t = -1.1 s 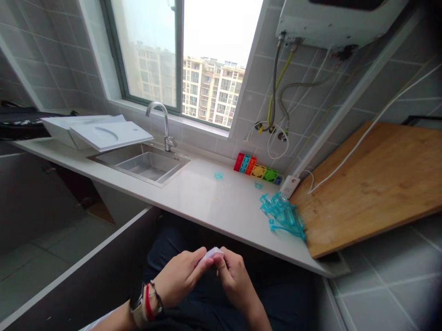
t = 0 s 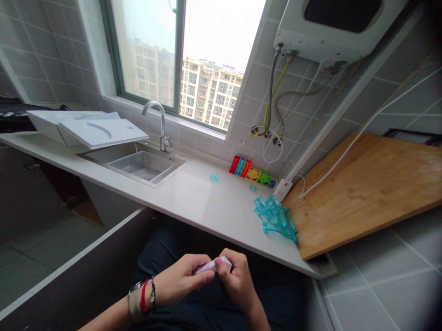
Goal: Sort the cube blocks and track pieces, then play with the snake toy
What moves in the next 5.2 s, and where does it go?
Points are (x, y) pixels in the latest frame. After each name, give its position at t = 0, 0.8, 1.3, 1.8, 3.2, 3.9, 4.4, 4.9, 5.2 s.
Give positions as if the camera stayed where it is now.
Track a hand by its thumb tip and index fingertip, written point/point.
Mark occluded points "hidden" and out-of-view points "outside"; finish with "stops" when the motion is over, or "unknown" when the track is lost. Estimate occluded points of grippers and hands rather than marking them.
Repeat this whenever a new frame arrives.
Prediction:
lilac and white snake twist toy: (209, 266) (201, 259) (214, 255) (213, 259) (211, 259) (209, 262) (205, 272) (210, 255) (211, 253)
left hand: (216, 274)/(207, 282) (202, 263)/(204, 260) (215, 261)/(218, 257) (215, 264)/(209, 277) (214, 267)/(211, 272) (211, 269)/(213, 275) (205, 274)/(207, 279) (206, 262)/(214, 247) (211, 262)/(216, 261)
right hand: (216, 259)/(221, 274) (208, 250)/(213, 268) (221, 248)/(221, 254) (216, 261)/(216, 260) (228, 258)/(220, 245) (218, 268)/(213, 252) (214, 278)/(211, 271) (215, 264)/(210, 269) (225, 253)/(214, 260)

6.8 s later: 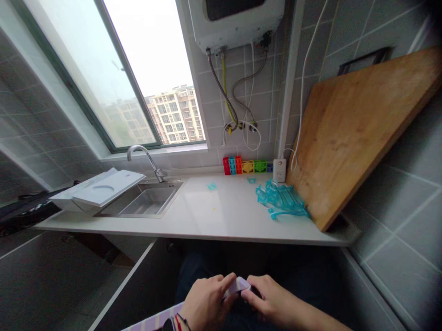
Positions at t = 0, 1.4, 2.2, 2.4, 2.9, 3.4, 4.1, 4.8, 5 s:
lilac and white snake twist toy: (235, 286) (244, 284) (249, 300) (248, 295) (249, 291) (246, 285) (253, 310) (248, 288) (251, 284)
left hand: (234, 297)/(237, 283) (246, 297)/(245, 291) (255, 317)/(254, 308) (256, 313)/(253, 307) (256, 304)/(252, 301) (250, 296)/(248, 288) outside/(259, 329) (252, 295)/(247, 294) (253, 296)/(251, 284)
right hand: (242, 293)/(247, 304) (254, 273)/(260, 298) (262, 283)/(268, 317) (261, 280)/(261, 315) (256, 276)/(267, 308) (248, 298)/(259, 304) (255, 281)/(265, 306) (255, 292)/(263, 289) (250, 297)/(257, 284)

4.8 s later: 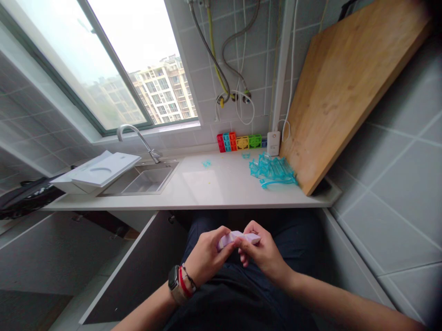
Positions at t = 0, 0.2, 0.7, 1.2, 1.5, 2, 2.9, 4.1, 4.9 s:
lilac and white snake twist toy: (233, 237) (236, 234) (242, 245) (237, 237) (241, 236) (253, 244) (253, 250) (243, 235) (253, 236)
left hand: (236, 242)/(234, 243) (237, 242)/(237, 235) (249, 258)/(238, 259) (244, 250)/(241, 247) (240, 246)/(235, 254) (246, 255)/(242, 267) (249, 265)/(237, 266) (241, 249)/(235, 257) (240, 245)/(236, 250)
right hand: (238, 237)/(246, 237) (234, 242)/(241, 234) (240, 227)/(250, 242) (238, 226)/(241, 245) (242, 223)/(253, 245) (252, 244)/(255, 251) (240, 258)/(252, 261) (241, 225)/(252, 249) (234, 246)/(242, 245)

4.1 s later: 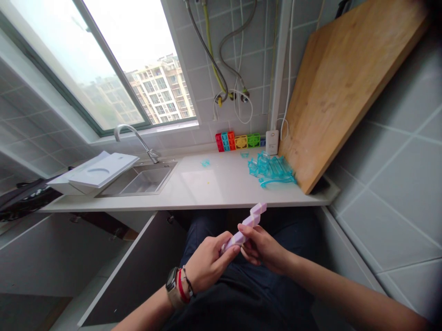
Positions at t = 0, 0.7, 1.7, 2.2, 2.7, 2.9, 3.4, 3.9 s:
lilac and white snake twist toy: (242, 234) (252, 236) (246, 218) (248, 223) (256, 228) (260, 234) (256, 226) (248, 225)
left hand: (240, 248)/(234, 257) (240, 245)/(235, 250) (240, 244)/(236, 253) (242, 245)/(235, 254) (238, 240)/(231, 244) (238, 241)/(232, 245) (251, 260)/(247, 256) (245, 250)/(243, 244)
right hand: (239, 225)/(251, 248) (233, 246)/(242, 244) (239, 220)/(252, 241) (247, 220)/(254, 244) (241, 227)/(249, 249) (236, 237)/(246, 249) (240, 230)/(254, 243) (238, 224)/(247, 241)

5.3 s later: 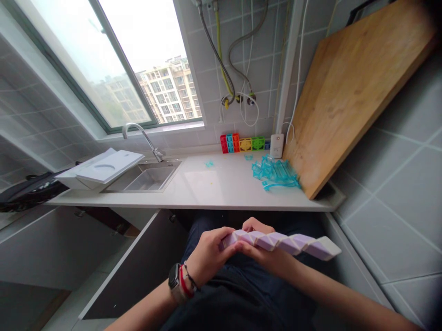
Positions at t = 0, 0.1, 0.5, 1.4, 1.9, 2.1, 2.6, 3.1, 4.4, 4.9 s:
lilac and white snake twist toy: (271, 241) (273, 242) (263, 227) (267, 227) (291, 255) (293, 252) (294, 239) (256, 213) (308, 251) (270, 214)
left hand: (240, 247)/(240, 238) (244, 251)/(244, 238) (248, 257)/(244, 251) (247, 256)/(247, 257) (239, 247)/(242, 242) (242, 248)/(244, 240) (246, 253)/(243, 252) (246, 253)/(244, 247) (247, 248)/(245, 250) (247, 255)/(247, 252)
right hand: (238, 243)/(245, 243) (240, 242)/(242, 237) (244, 230)/(251, 243) (246, 243)/(251, 239) (241, 242)/(256, 248) (240, 247)/(249, 238) (244, 239)/(250, 241) (243, 234)/(239, 236) (246, 237)/(249, 239) (245, 223)/(250, 240)

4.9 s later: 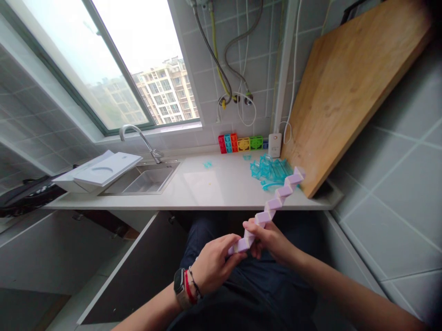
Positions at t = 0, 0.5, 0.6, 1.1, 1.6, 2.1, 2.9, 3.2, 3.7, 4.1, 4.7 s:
lilac and white snake twist toy: (268, 213) (267, 212) (267, 212) (309, 241) (309, 226) (257, 217) (311, 223) (312, 242) (313, 226) (260, 213) (272, 210)
left hand: (246, 256)/(245, 252) (246, 250)/(245, 253) (245, 248)/(244, 254) (241, 245)/(235, 249) (249, 256)/(244, 254) (251, 263)/(243, 254) (242, 245)/(241, 248) (241, 247)/(240, 248) (245, 254)/(242, 253) (250, 264)/(247, 253) (242, 250)/(247, 260)
right hand: (243, 223)/(248, 240) (245, 230)/(247, 231) (245, 229)/(250, 230) (240, 238)/(252, 242) (243, 241)/(252, 244) (238, 229)/(246, 244) (239, 241)/(245, 237) (236, 249)/(243, 240) (241, 241)/(251, 243) (240, 233)/(249, 243) (244, 238)/(245, 237)

